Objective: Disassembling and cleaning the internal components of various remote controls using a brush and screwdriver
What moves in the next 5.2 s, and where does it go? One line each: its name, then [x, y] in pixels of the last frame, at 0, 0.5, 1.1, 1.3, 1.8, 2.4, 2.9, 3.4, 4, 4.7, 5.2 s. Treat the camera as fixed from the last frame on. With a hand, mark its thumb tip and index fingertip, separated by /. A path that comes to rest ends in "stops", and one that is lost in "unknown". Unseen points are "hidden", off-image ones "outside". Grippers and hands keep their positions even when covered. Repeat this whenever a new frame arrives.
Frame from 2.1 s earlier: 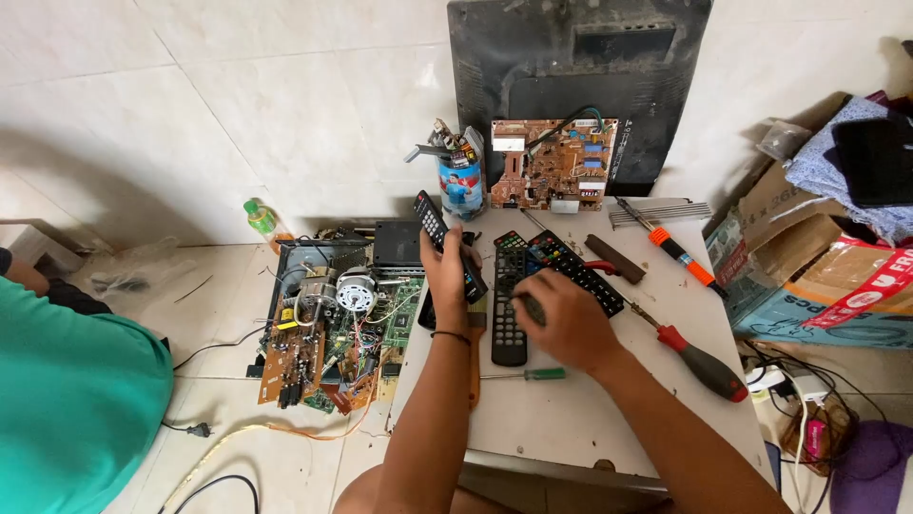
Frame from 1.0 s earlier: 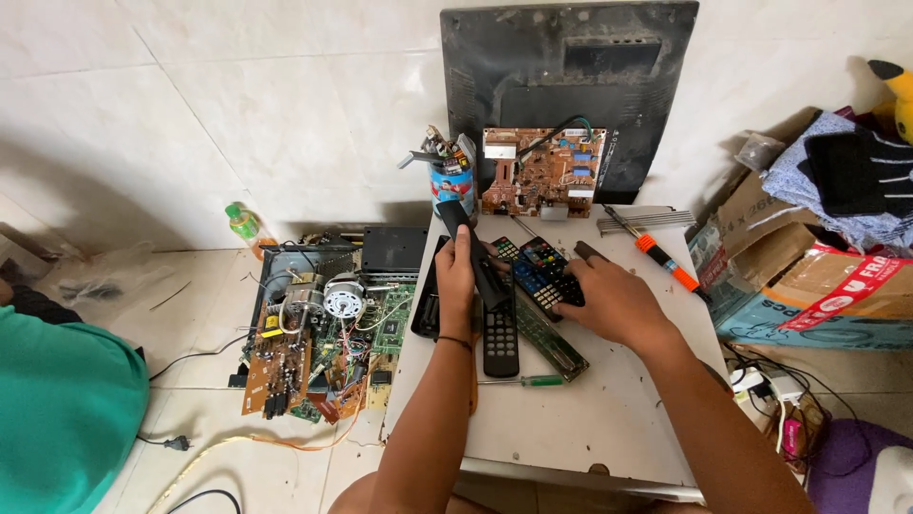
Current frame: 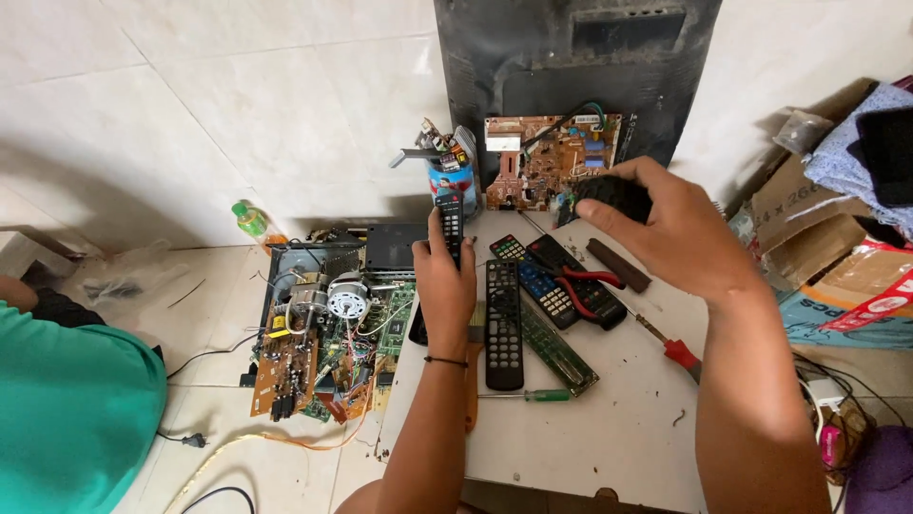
black remote control with white-labelled buttons: [451, 236] [487, 251] [474, 272] [468, 280] [449, 308] stops
black rubber keypad with coloured buttons: [602, 200] [653, 195] [631, 207] [586, 223] [507, 254] [504, 264] [501, 271] [512, 292] [516, 292] [527, 316] [533, 319]
black remote front shell with button holes: [504, 324] [504, 324] [499, 299] [507, 293] [512, 293] [510, 292] [507, 291] [509, 294] [513, 294] [528, 321] [532, 324]
left hand: [469, 242]/[437, 211] [501, 256]/[476, 259] [509, 260]/[477, 225] [475, 246]/[474, 213] [478, 228]/[465, 215] [472, 232]/[459, 213] [479, 242]/[496, 222] [486, 242]/[486, 219] [494, 243]/[498, 225] [511, 246]/[517, 286] [545, 259]/[523, 293]
right hand: [589, 212]/[610, 189] [626, 206]/[648, 186] [597, 220]/[601, 185] [575, 206]/[570, 198] [505, 252]/[525, 236] [497, 270]/[504, 247] [492, 289]/[502, 247] [520, 276]/[510, 244] [523, 286]/[516, 222] [527, 244]/[526, 226] [555, 249]/[553, 238]

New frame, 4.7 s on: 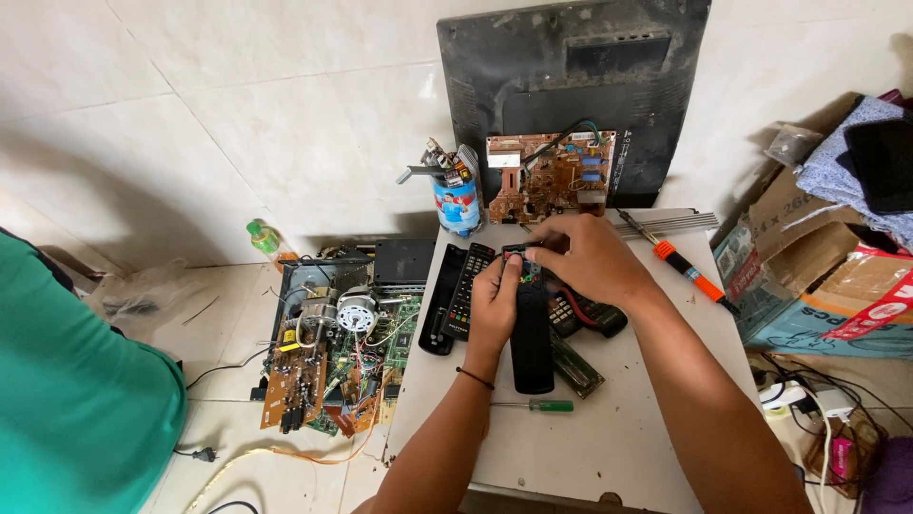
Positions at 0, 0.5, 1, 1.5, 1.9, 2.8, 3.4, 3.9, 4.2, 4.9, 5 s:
black rubber keypad with coloured buttons: [531, 320] [537, 325] [554, 319] [561, 302] [558, 288] [546, 283] [542, 280] [533, 288] [530, 290] [537, 271] [537, 270]
black remote front shell with button holes: [531, 323] [535, 327] [554, 322] [560, 305] [557, 291] [546, 286] [541, 283] [533, 291] [530, 293] [537, 274] [537, 273]
left hand: [514, 254]/[521, 292] [547, 266]/[526, 299] [546, 276]/[550, 254] [557, 267]/[549, 243] [560, 248]/[555, 234] [549, 261]/[546, 234] [553, 268]/[544, 240] [528, 252]/[516, 228] [520, 237]/[497, 214] [547, 263]/[505, 214] [547, 265]/[506, 224]
right hand: [529, 251]/[529, 235] [557, 257]/[555, 247] [563, 276]/[554, 285] [559, 279]/[549, 265] [559, 287]/[547, 275] [557, 293]/[541, 272] [555, 297]/[541, 277] [549, 304]/[530, 287] [538, 309]/[518, 292] [553, 292]/[533, 281] [553, 292]/[534, 282]

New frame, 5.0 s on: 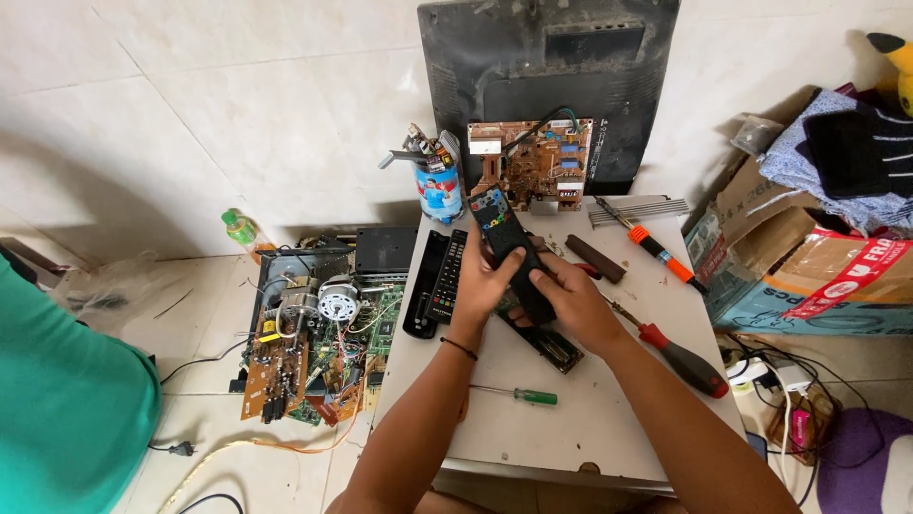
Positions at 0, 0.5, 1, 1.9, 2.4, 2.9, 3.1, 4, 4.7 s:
green and brown remote circuit board: [545, 337] [545, 337] [545, 337] [545, 337] [545, 337] [517, 305] [531, 290] [541, 236] [538, 241]
black rubber keypad with coloured buttons: [512, 256] [507, 256] [530, 262] [516, 257] [464, 228] [455, 228] [451, 228] [518, 248] hidden
black remote front shell with button holes: [512, 258] [507, 259] [531, 264] [516, 259] [464, 230] [455, 231] [451, 231] [518, 251] [538, 256]
left hand: [522, 251]/[482, 213] [518, 249]/[491, 210] [536, 256]/[515, 217] [511, 245]/[494, 210] [477, 221]/[430, 209] [460, 220]/[425, 204] [452, 224]/[422, 204] [530, 242]/[499, 208] [554, 256]/[523, 218]
right hand: [527, 276]/[509, 267] [526, 278]/[516, 267] [556, 267]/[549, 273] [521, 284]/[531, 250] [533, 282]/[537, 269] [521, 316]/[530, 305] [540, 283]/[545, 279] [543, 255]/[552, 223] [535, 261]/[545, 232]

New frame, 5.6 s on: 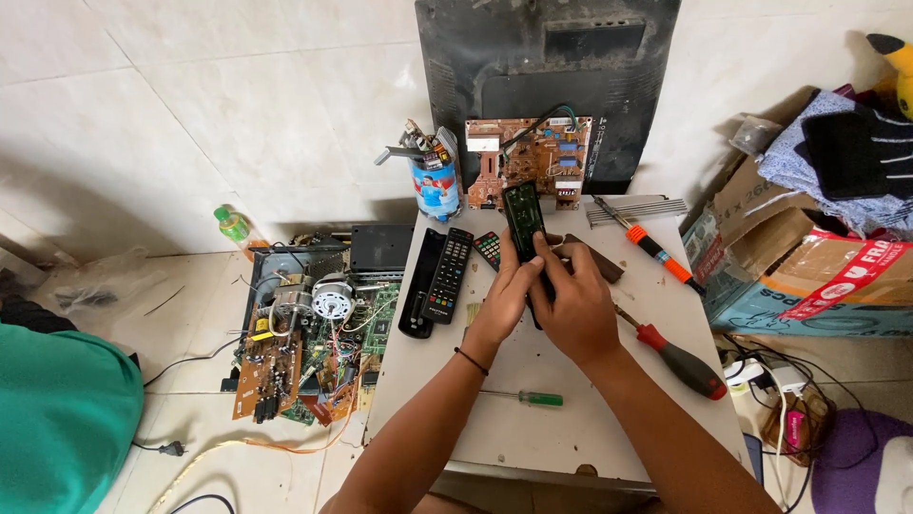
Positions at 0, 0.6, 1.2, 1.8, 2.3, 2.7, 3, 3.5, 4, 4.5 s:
green and brown remote circuit board: [529, 243] [529, 243] [482, 244] [481, 236] [485, 237] [481, 240] [497, 224] [493, 222] [472, 244] [477, 241]
black remote front shell with button holes: [529, 254] [528, 253] [491, 249] [487, 241] [492, 246] [487, 249] stops
left hand: [543, 250]/[508, 214] [529, 242]/[522, 212] [472, 221]/[455, 212] [496, 214]/[456, 205] [496, 219]/[458, 209] [476, 226]/[472, 210] [478, 217]/[446, 209] [463, 204]/[442, 206] [487, 211]/[453, 207] [485, 223]/[462, 208]
right hand: [533, 266]/[533, 234] [528, 268]/[534, 232] [503, 310]/[493, 259] [520, 294]/[493, 256] [511, 306]/[492, 261] [506, 299]/[502, 269] [533, 279]/[525, 242] [534, 274]/[526, 236] [518, 295]/[506, 256] [511, 302]/[501, 253]

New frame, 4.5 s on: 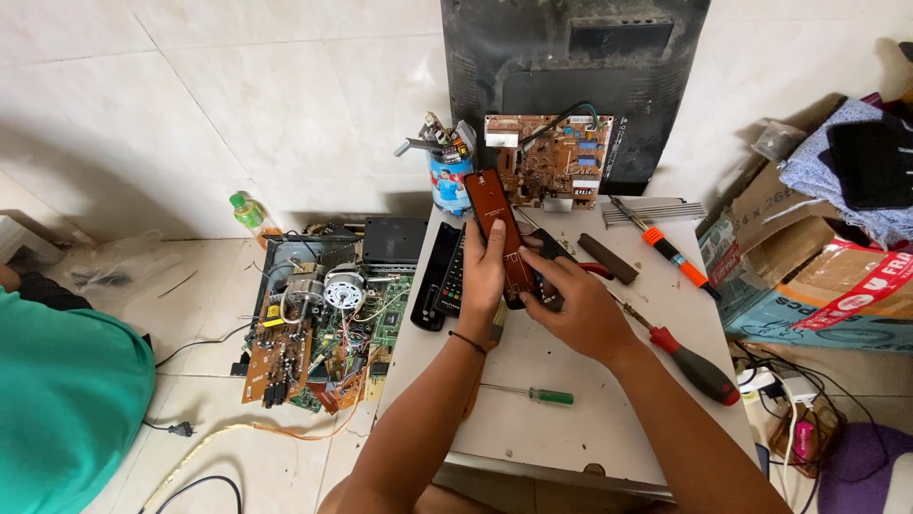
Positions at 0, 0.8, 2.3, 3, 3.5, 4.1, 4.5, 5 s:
green and brown remote circuit board: [501, 234] [503, 231] [530, 234] [528, 240] [525, 243] [546, 258] [542, 250] [535, 241]
black remote front shell with button holes: [501, 240] [505, 238] [532, 240] [529, 245] [527, 246] [546, 261] [542, 253] [535, 245]
left hand: [506, 218]/[482, 203] [507, 224]/[500, 205] [535, 237]/[524, 209] [533, 230]/[535, 217] [509, 222]/[519, 207] [538, 239]/[551, 234] [540, 240]/[546, 225] [534, 236]/[534, 213]
right hand: [528, 299]/[520, 249] [533, 292]/[517, 264] [542, 267]/[549, 264] [540, 266]/[549, 269] [534, 274]/[542, 274] [536, 265]/[549, 289] [540, 263]/[545, 273] [541, 269]/[543, 272]

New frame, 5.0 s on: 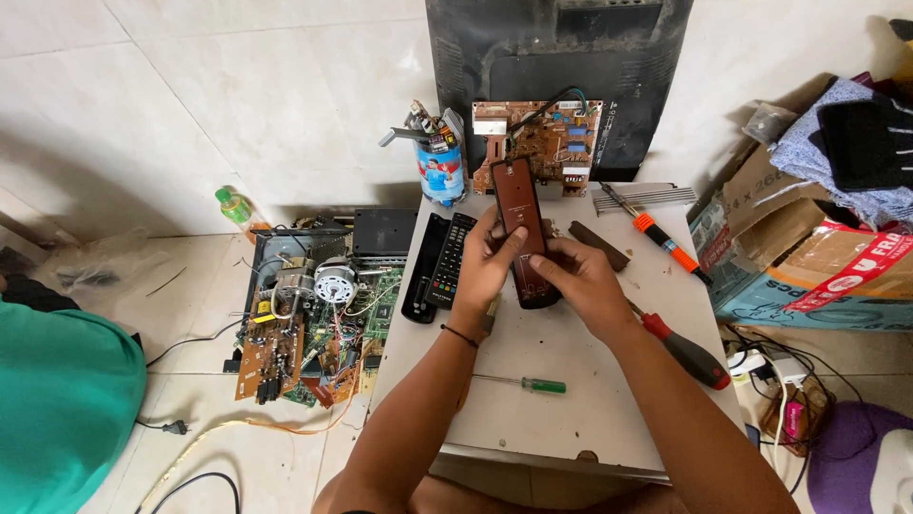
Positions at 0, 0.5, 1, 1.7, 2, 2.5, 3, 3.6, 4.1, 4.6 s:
green and brown remote circuit board: [524, 230] [509, 245] [501, 256] [500, 260] [504, 253] [459, 225] [449, 222] [416, 212] [384, 215] [382, 237]
black remote front shell with button holes: [524, 234] [509, 248] [501, 259] [500, 263] [504, 256] [459, 228] [449, 224] [416, 215] [384, 218] [382, 240]
red-handled pliers: hidden [567, 259] [567, 259] [567, 259] [567, 259] [567, 259] [556, 261] [587, 239] [570, 250] [565, 237]
left hand: [522, 225]/[522, 201] [505, 215]/[513, 195] [475, 211]/[494, 212] [463, 208]/[482, 235] [483, 208]/[499, 203] [449, 206]/[449, 190] [435, 205]/[434, 186] [396, 202]/[392, 181] [357, 207]/[355, 191] [390, 215]/[385, 218]
right hand: [529, 259]/[532, 261] [511, 282]/[521, 292] [510, 287]/[518, 299] [512, 294]/[516, 295] [514, 282]/[517, 284] [571, 244]/[567, 234] [550, 275]/[558, 250] [588, 245]/[600, 233] [568, 251]/[569, 242] [542, 263]/[544, 254]

